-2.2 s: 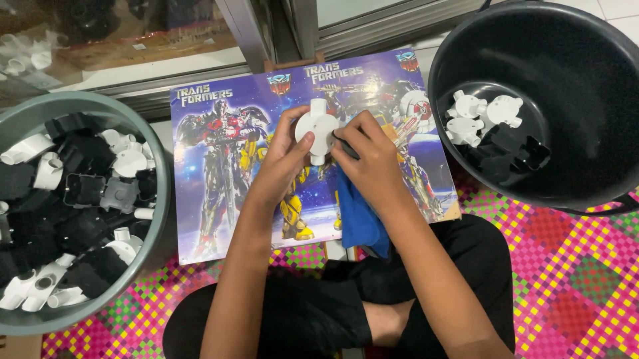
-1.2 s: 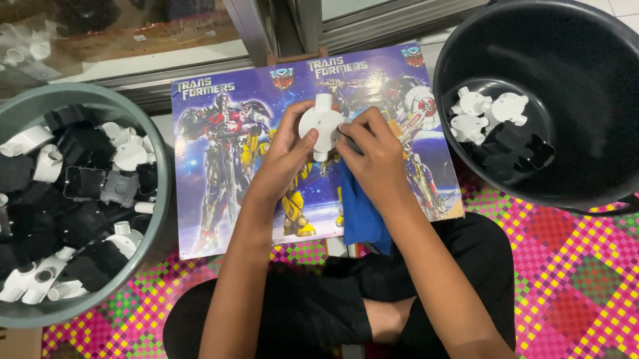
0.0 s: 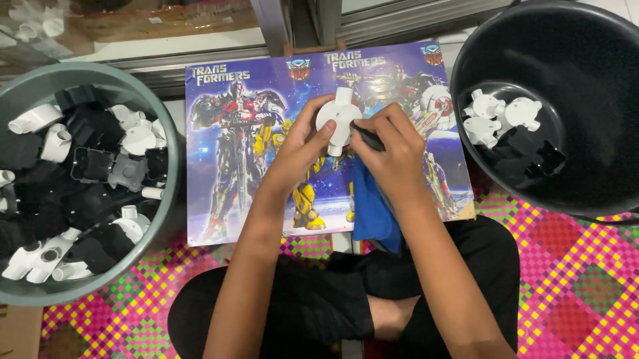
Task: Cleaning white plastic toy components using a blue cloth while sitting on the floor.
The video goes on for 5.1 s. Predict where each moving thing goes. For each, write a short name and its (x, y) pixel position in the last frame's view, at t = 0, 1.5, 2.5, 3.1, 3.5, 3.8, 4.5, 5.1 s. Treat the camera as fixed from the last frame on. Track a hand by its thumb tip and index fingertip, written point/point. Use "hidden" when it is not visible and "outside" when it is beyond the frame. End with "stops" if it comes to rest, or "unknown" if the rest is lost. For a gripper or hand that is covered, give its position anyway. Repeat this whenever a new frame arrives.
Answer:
white round plastic junction box: (338, 121) (336, 119) (335, 118) (336, 119) (342, 118) (329, 113) (331, 132) (327, 121)
small black hand tool: (368, 137) (369, 133) (372, 130) (369, 138) (356, 148) (358, 150) (369, 145) (358, 152)
left hand: (331, 122)/(337, 99) (327, 115)/(337, 97) (327, 116)/(334, 95) (318, 111)/(337, 97) (332, 123)/(343, 105) (307, 106)/(324, 91) (322, 120)/(347, 114) (309, 108)/(334, 93)
right hand: (359, 123)/(355, 125) (355, 119)/(358, 121) (360, 117)/(360, 118) (355, 125)/(354, 124) (336, 137)/(339, 130) (344, 137)/(338, 133) (352, 130)/(350, 129) (343, 139)/(338, 139)

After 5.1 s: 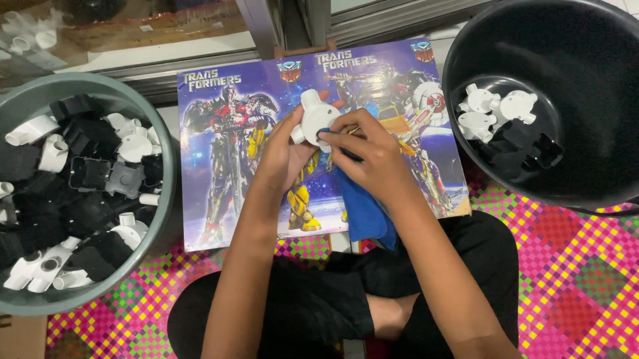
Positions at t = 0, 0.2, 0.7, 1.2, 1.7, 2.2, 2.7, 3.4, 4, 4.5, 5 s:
white round plastic junction box: (318, 121) (327, 121) (333, 114) (338, 122) (336, 116) (331, 120) (339, 121) (335, 117) (331, 117) (329, 120) (334, 121)
small black hand tool: (347, 151) (358, 142) (345, 151) (369, 126) (346, 154) (360, 144) (362, 138) (370, 130) (349, 153) (368, 135) (356, 146)
left hand: (299, 108)/(323, 92) (307, 119)/(322, 105) (320, 118)/(330, 98) (323, 125)/(335, 106) (316, 121)/(326, 105) (309, 113)/(327, 101) (328, 128)/(334, 105) (312, 116)/(325, 99) (314, 116)/(324, 101) (307, 113)/(324, 101) (319, 120)/(330, 104)
right hand: (332, 138)/(326, 138) (343, 128)/(335, 123) (328, 137)/(324, 137) (360, 114)/(357, 109) (329, 142)/(328, 149) (346, 127)/(343, 133) (348, 122)/(341, 120) (361, 117)/(354, 115) (331, 140)/(327, 146) (359, 120)/(350, 122) (339, 131)/(331, 130)

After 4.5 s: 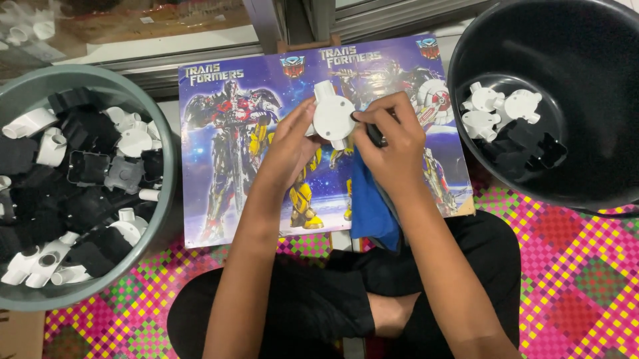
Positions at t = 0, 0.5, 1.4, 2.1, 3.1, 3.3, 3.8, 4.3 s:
white round plastic junction box: (332, 117) (338, 118) (334, 118) (334, 118) (334, 125) (333, 126) (333, 126) (331, 130)
small black hand tool: (373, 133) (361, 144) (359, 141) (355, 142) (353, 140) (353, 140) (353, 143) (350, 146)
left hand: (311, 110)/(328, 97) (323, 117)/(334, 101) (315, 107)/(335, 99) (317, 110)/(335, 106) (312, 110)/(334, 114) (310, 110)/(331, 113) (310, 107)/(333, 115) (310, 104)/(341, 116)
right hand: (364, 118)/(355, 119) (343, 128)/(336, 127) (344, 129)/(337, 128) (335, 131)/(339, 130) (338, 133)/(338, 130) (337, 134)/(339, 132) (333, 137)/(338, 135) (332, 141)/(338, 142)

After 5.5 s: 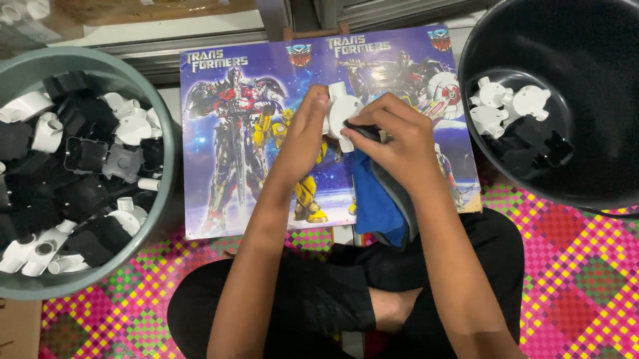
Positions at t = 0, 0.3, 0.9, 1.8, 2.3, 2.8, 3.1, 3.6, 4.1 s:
small black hand tool: (364, 131) (367, 131) (369, 135) (369, 134) (368, 133) (365, 135) (369, 131) (375, 124) (383, 124)
left hand: (322, 95)/(343, 104) (331, 96)/(348, 108) (333, 100)/(346, 110) (332, 98)/(346, 109) (335, 99)/(347, 113) (329, 97)/(344, 113) (324, 97)/(343, 109) (327, 94)/(348, 102) (336, 104)/(351, 97)
right hand: (347, 125)/(349, 120) (351, 124)/(354, 122) (351, 134)/(357, 132) (352, 133)/(355, 129) (354, 138)/(355, 132) (349, 138)/(351, 134) (344, 135)/(346, 146) (357, 116)/(359, 115) (367, 111)/(367, 116)

